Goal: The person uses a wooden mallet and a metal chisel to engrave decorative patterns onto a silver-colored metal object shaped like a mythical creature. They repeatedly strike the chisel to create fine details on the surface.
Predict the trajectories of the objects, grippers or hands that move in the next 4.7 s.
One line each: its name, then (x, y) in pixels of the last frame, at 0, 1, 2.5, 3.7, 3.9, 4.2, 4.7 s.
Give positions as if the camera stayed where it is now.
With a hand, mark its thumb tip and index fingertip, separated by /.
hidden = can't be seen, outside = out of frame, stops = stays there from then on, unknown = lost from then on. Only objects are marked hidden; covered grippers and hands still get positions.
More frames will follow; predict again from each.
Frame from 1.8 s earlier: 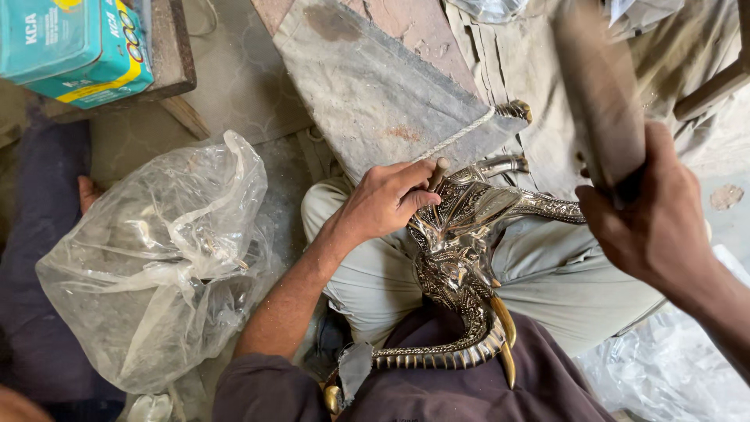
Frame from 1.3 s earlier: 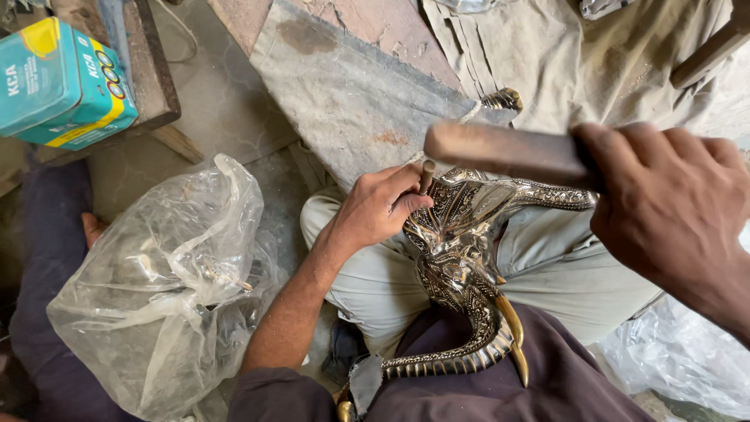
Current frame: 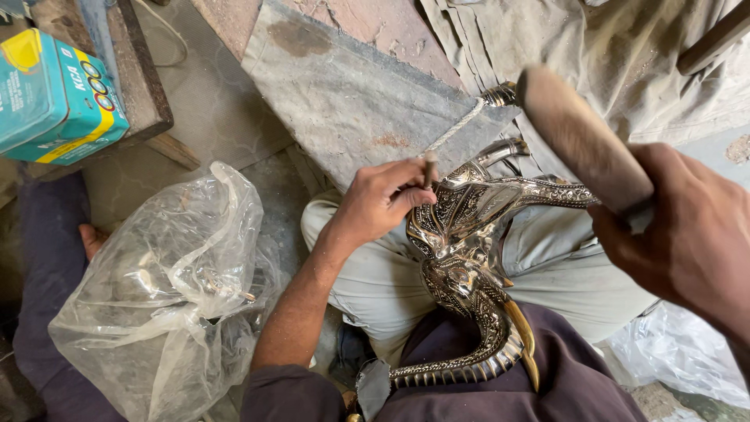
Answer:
wooden mallet: (589, 147) (601, 79) (599, 111) (542, 107) (543, 145) outside hidden
small metal chisel: (429, 176) (435, 175) (434, 162) (429, 155) (424, 170) (346, 219) (364, 286)
left hand: (437, 196)/(431, 176) (440, 204)/(429, 182) (440, 193)/(435, 172) (440, 186)/(435, 168) (432, 180)/(423, 165) (373, 226)/(361, 213) (383, 288)/(370, 278)
right hand: (602, 210)/(633, 163) (586, 170)/(600, 114) (622, 167)/(625, 138) (617, 131)/(596, 84) (635, 181)/(626, 136) (705, 234)/(736, 224) (717, 294)/(742, 272)

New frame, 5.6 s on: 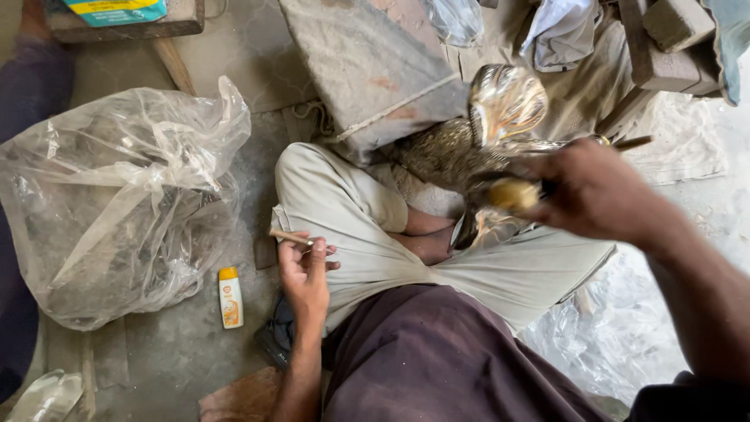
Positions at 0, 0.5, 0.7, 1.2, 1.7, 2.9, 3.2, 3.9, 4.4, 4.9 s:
wooden mallet: hidden hidden hidden hidden hidden hidden hidden hidden (681, 278) (717, 106)
small metal chisel: (296, 239) (343, 201) (368, 188) (374, 185) (358, 166) (482, 119) (458, 85) (383, 115) (378, 111) (423, 95)
engraved metal elephant statue: (475, 162) (495, 184) (510, 181) (498, 187) (466, 196) (439, 209) (454, 206) stops
left hand: (321, 244)/(310, 235) (362, 216)/(354, 204) (385, 202)/(379, 190) (389, 192)/(387, 185) (364, 174)/(369, 165) (482, 144)/(458, 136) (460, 89)/(451, 88) (402, 127)/(389, 118) (401, 123)/(387, 110) (440, 106)/(432, 99)
right hand: (509, 208)/(504, 181) (603, 232)/(598, 219) (641, 188)/(655, 179) (630, 258)/(644, 282) (546, 247)/(572, 269) (565, 278)/(576, 278) (546, 282)/(557, 285) (547, 276)/(559, 284) (662, 257)/(700, 256) (662, 156)/(691, 132)

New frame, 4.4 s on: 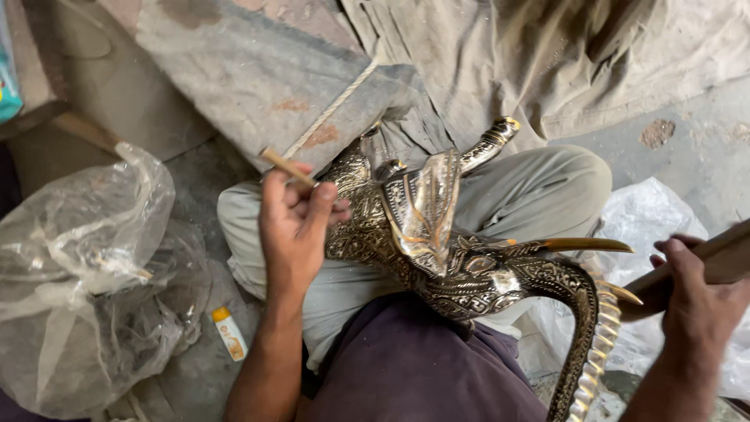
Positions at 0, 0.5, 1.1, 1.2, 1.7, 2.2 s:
wooden mallet: (691, 270) (719, 108) outside outside outside (405, 27)
small metal chisel: (299, 176) (343, 150) (368, 142) (368, 142) (370, 139) (366, 144)
left hand: (327, 185)/(310, 167) (364, 166)/(357, 149) (387, 155)/(372, 139) (391, 155)/(368, 139) (393, 154)/(372, 142) (387, 159)/(370, 151)
right hand: (667, 250)/(713, 239) (651, 176)/(687, 138) outside outside outside outside

